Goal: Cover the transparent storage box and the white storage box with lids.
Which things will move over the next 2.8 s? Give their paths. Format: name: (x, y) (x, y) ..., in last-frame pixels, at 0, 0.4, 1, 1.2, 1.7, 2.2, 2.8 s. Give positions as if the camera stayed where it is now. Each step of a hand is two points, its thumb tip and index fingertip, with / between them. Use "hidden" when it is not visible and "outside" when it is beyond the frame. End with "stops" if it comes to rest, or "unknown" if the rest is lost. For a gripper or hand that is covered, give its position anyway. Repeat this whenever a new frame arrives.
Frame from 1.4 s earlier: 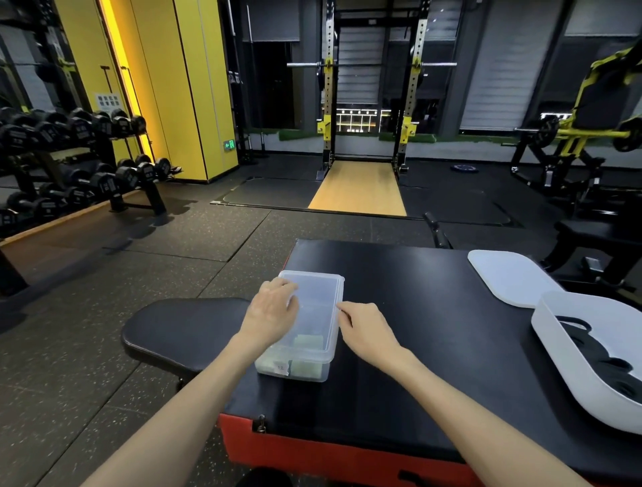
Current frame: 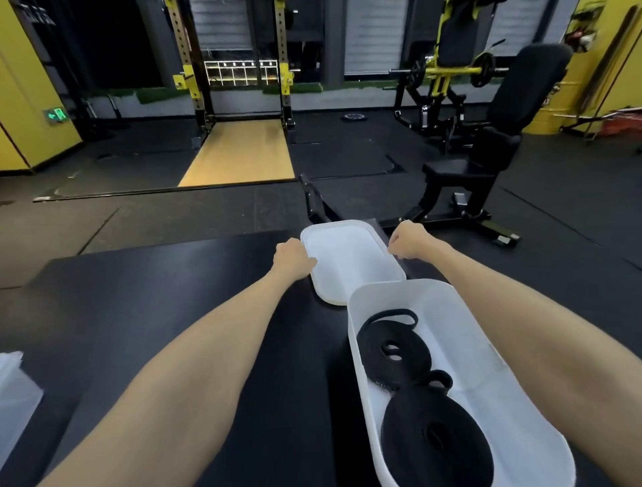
white plastic box lid: (351, 260) (354, 260) (392, 210) (425, 232) (459, 375) (460, 395) (448, 396)
left hand: (308, 260)/(299, 262) (309, 268)/(307, 263) (338, 238)/(335, 227) (346, 260)/(348, 249) (344, 342)/(361, 331) (341, 358)/(364, 354) (409, 352)/(376, 311)
right hand: (399, 248)/(400, 254) (401, 256)/(399, 250) (443, 226)/(438, 212) (474, 258)/(466, 244) (488, 345)/(502, 362) (520, 362)/(474, 338) (445, 353)/(447, 342)

